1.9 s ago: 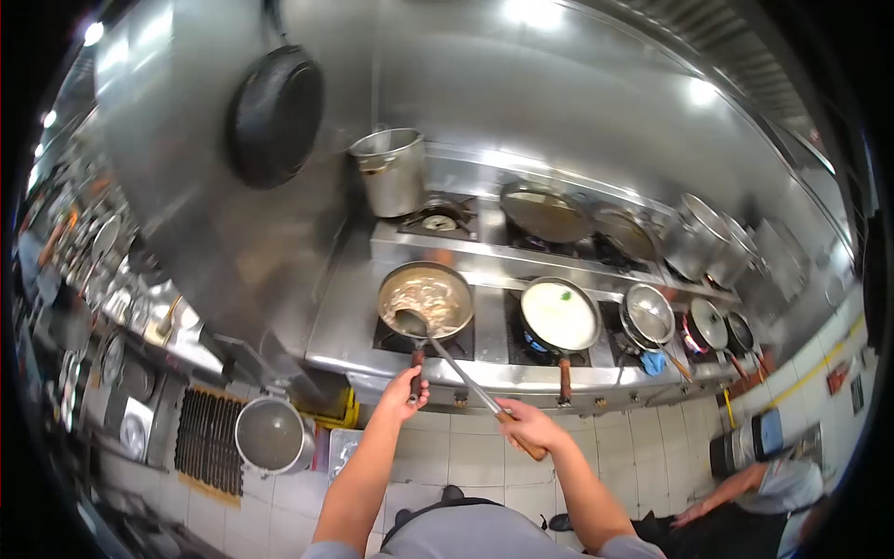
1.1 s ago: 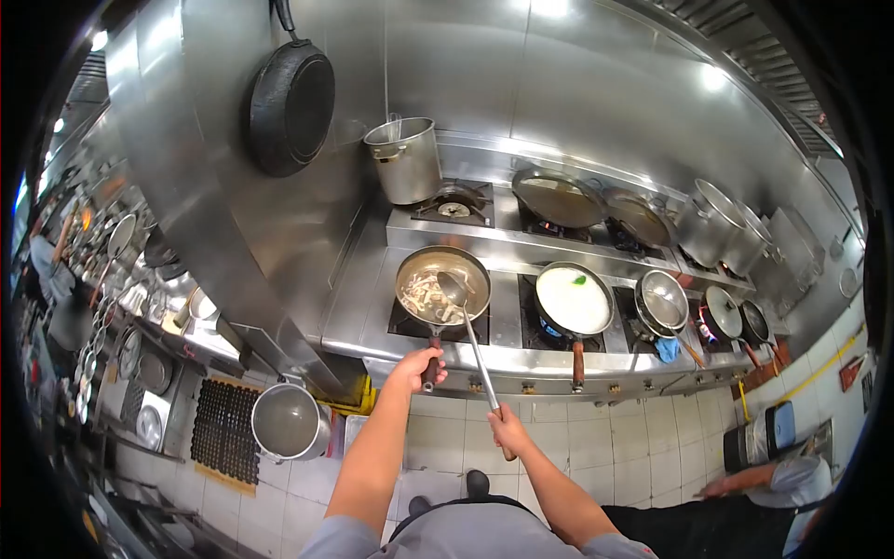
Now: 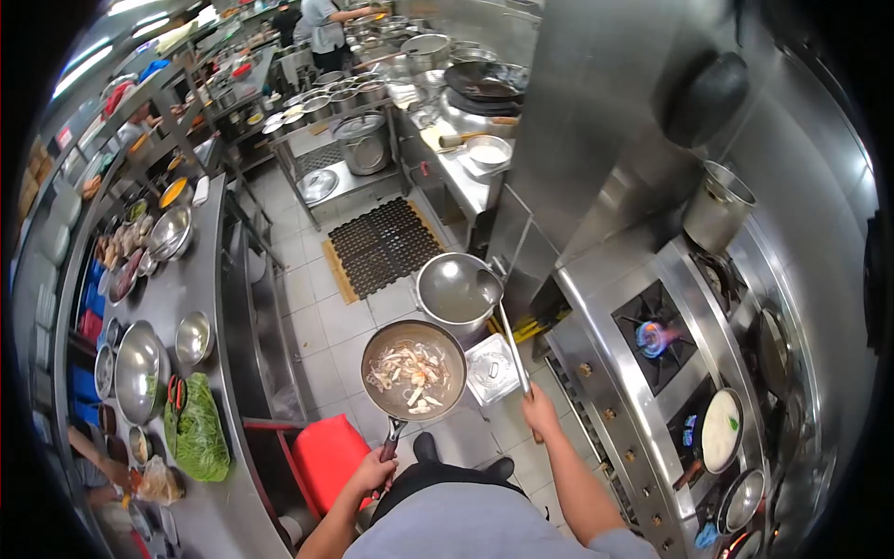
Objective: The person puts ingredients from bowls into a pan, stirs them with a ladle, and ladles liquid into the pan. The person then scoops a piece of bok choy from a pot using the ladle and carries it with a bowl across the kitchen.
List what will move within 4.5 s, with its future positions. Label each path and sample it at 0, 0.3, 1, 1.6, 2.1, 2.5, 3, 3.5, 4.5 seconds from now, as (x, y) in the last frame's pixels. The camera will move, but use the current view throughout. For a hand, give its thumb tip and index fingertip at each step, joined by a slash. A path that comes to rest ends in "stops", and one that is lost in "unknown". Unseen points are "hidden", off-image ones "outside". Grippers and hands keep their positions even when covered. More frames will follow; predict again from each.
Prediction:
frying pan with brown handle and sliced ingredients: (413, 372) (377, 360) (385, 331) (411, 311) (394, 315) (379, 328) (391, 320) (405, 311) (372, 328)
long steel ladle with wooden handle: (508, 335) (482, 321) (470, 324) (464, 315) (487, 309) (469, 326) (467, 329) (461, 306) (460, 334)
left hand: (399, 459)/(396, 457) (373, 449)/(371, 448) (389, 414)/(386, 412) (409, 388)/(408, 387) (391, 398)/(390, 396) (378, 409)/(376, 406) (392, 395)/(390, 394) (401, 389)/(399, 388) (373, 407)/(371, 405)
right hand: (527, 398)/(529, 383) (488, 360)/(491, 357) (488, 364)/(485, 368) (499, 395)/(503, 373) (497, 356)/(505, 337) (476, 347)/(474, 353) (489, 372)/(485, 371) (497, 389)/(503, 361) (475, 358)/(473, 365)

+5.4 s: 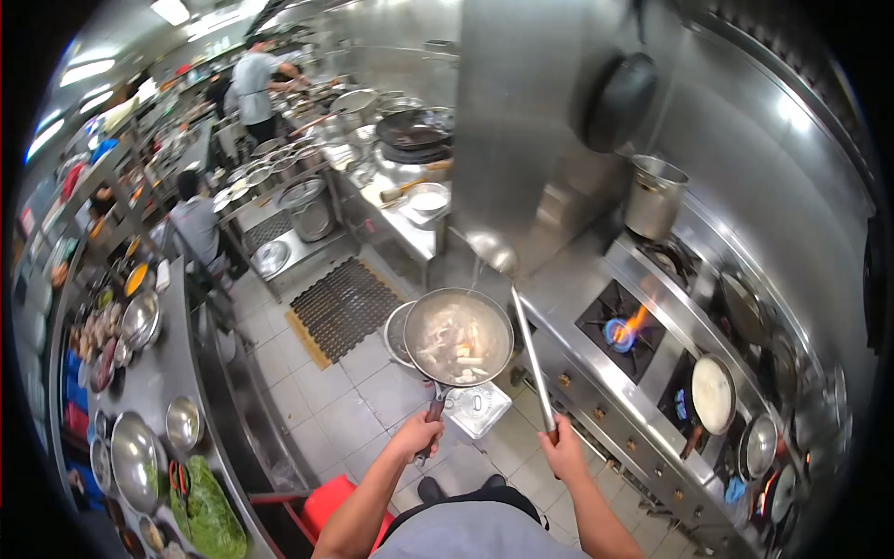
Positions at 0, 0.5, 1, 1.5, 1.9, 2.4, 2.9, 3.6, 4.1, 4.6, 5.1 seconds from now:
frying pan with brown handle and sliced ingredients: (458, 338) (590, 326) (632, 320) stops
long steel ladle with wooden handle: (525, 328) (627, 367) (674, 364) (657, 362) (658, 359) (556, 365) (546, 427) (446, 357) (460, 365) (633, 418) (740, 422)
left hand: (445, 424)/(442, 422) (567, 392)/(564, 391) (622, 367)/(618, 368) (608, 357)/(609, 369) (441, 436)/(435, 440) (421, 403)/(419, 407) (458, 416)/(452, 419) (334, 436)/(334, 438) (382, 422)/(379, 425) (457, 433)/(455, 432) (461, 449)/(456, 449)
right hand: (546, 431)/(552, 413) (608, 447)/(609, 442) (651, 435)/(652, 430) (641, 415)/(639, 418) (627, 407)/(625, 415) (549, 443)/(547, 447) (538, 496)/(544, 497) (452, 387)/(449, 390) (497, 422)/(497, 409) (623, 518)/(619, 510) (728, 470)/(733, 466)

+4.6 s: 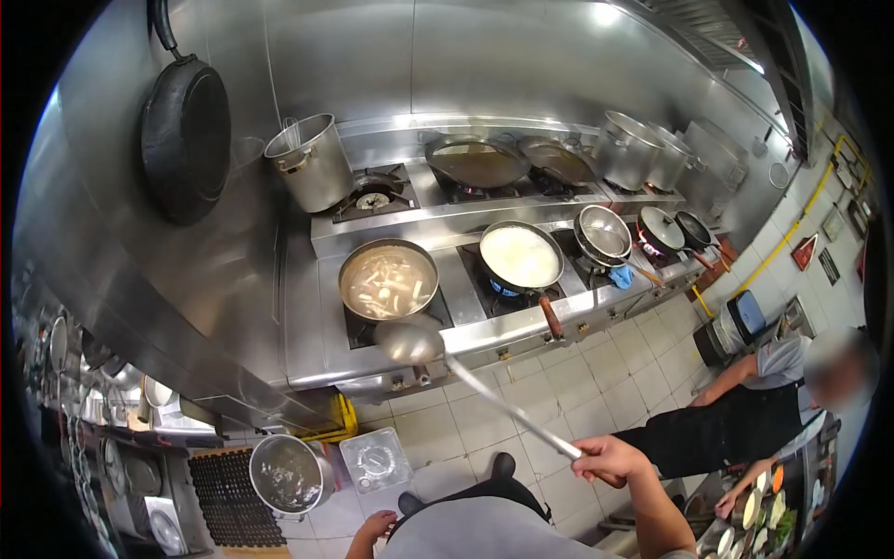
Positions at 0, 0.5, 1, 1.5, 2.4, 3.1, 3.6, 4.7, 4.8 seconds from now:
long steel ladle with wooden handle: (482, 391) (574, 256) (581, 268) (580, 284) (587, 275) (583, 285) (579, 285) (576, 259) (575, 257)
piece of bok choy: hidden hidden hidden (533, 247) (533, 247) (533, 247) (527, 249) (543, 229) (544, 227)
left hand: (397, 513)/(395, 511) (415, 514)/(413, 514) (445, 529)/(444, 530) (420, 508)/(419, 509) (416, 515)/(417, 517) (414, 516)/(414, 517) (421, 522)/(422, 525) unknown
right hand: (576, 460)/(566, 454) (607, 296)/(607, 288) (610, 290)/(611, 296) (608, 300)/(599, 305) (609, 308)/(605, 307) (615, 313)/(613, 316) (602, 294)/(595, 300) unknown

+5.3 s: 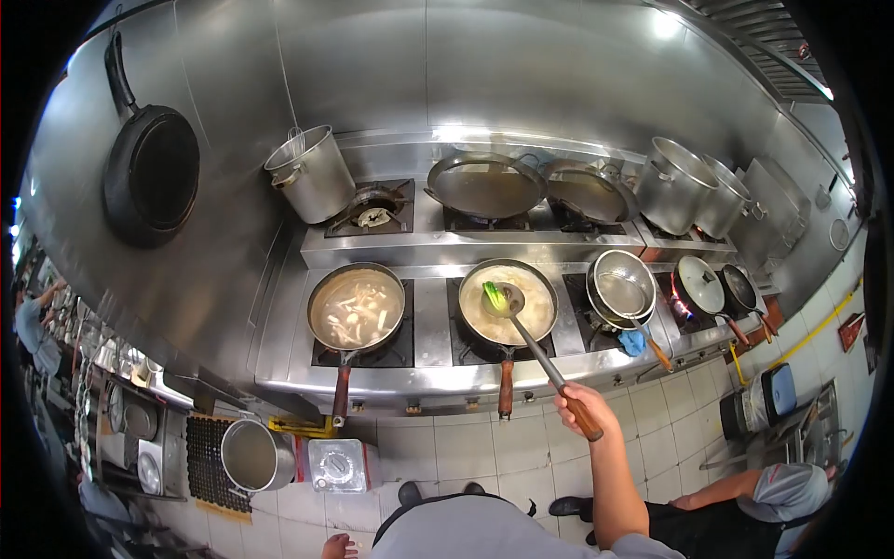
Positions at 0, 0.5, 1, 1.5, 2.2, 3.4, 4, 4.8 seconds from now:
long steel ladle with wooden handle: (536, 351) (520, 370) (510, 372) (506, 379) (523, 377) (778, 466) (778, 513) hidden
piece of bok choy: (496, 296) (478, 313) (477, 318) (479, 319) (486, 298) (808, 445) (806, 490) hidden
left hand: (345, 536)/(348, 536) (341, 519)/(343, 519) (341, 517)/(342, 517) (345, 515)/(347, 514) (345, 496)/(347, 497) (550, 444)/(543, 446) (671, 445)/(666, 447) (756, 482)/(752, 483)
right hand: (568, 385)/(558, 385) (544, 414)/(540, 413) (525, 435)/(521, 425) (520, 443)/(524, 416) (545, 427)/(534, 416) (769, 469)/(764, 469) (767, 521)/(763, 522) unknown

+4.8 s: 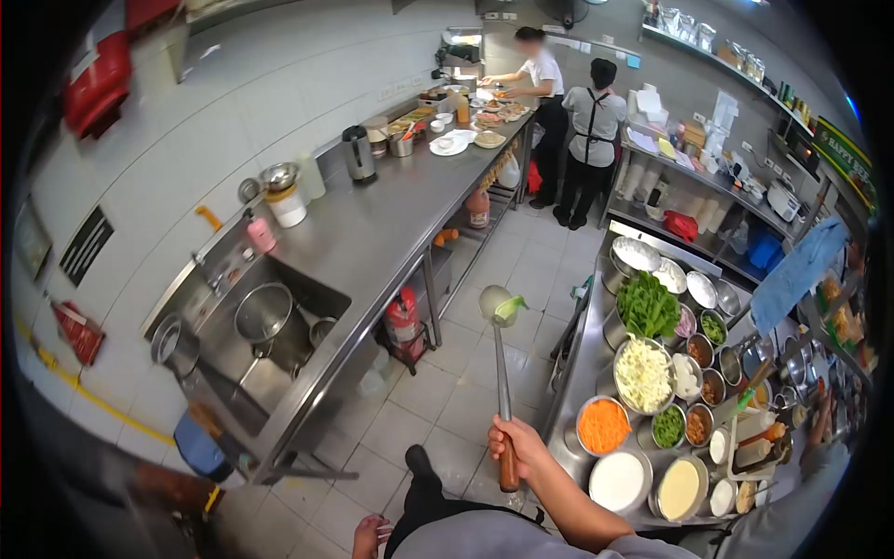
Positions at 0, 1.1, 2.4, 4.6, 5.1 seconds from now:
long steel ladle with wooden handle: (501, 375) (539, 212) (599, 172) (722, 233) (730, 267)
piece of bok choy: (508, 306) (538, 181) (603, 156) (741, 248) (747, 288)
left hand: (377, 516)/(379, 513) (451, 173)/(448, 170) (549, 147)/(549, 148) (726, 235)/(723, 238) (764, 259)/(763, 261)
right hand: (496, 421)/(497, 419) (535, 237)/(538, 239) (595, 179)/(595, 184) (709, 217)/(707, 218) (722, 250)/(720, 252)

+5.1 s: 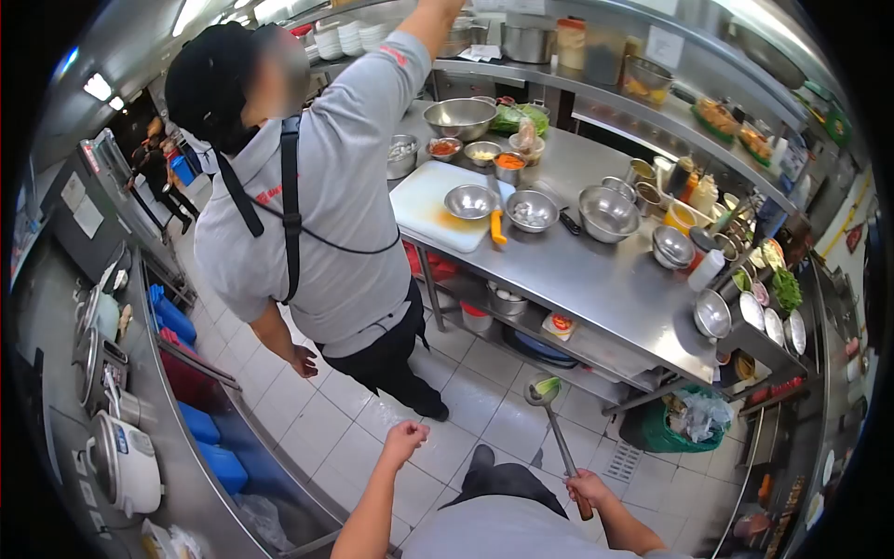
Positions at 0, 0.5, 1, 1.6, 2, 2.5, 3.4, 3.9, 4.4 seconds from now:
long steel ladle with wooden handle: (560, 440) (542, 423) (501, 422) (430, 430) (304, 366) (244, 304) (254, 261) (245, 259) (229, 289)
piece of bok choy: (546, 386) (531, 369) (521, 372) (428, 376) (288, 336) (226, 294) (250, 244) (263, 234) (259, 284)
left hand: (423, 427)/(424, 426) (411, 323)/(412, 321) (384, 296)/(387, 295) (284, 400)/(289, 397) (246, 383)/(249, 382) (223, 331)/(228, 335) (273, 212)/(278, 211) (298, 210)/(303, 216) (340, 216)/(347, 213)
right hand: (564, 478)/(567, 477) (546, 464)/(547, 460) (477, 458)/(482, 457) (424, 469)/(429, 467) (313, 396)/(319, 396) (247, 315)/(250, 316) (246, 272)/(251, 276) (220, 273)/(226, 279) (203, 282)/(207, 287)

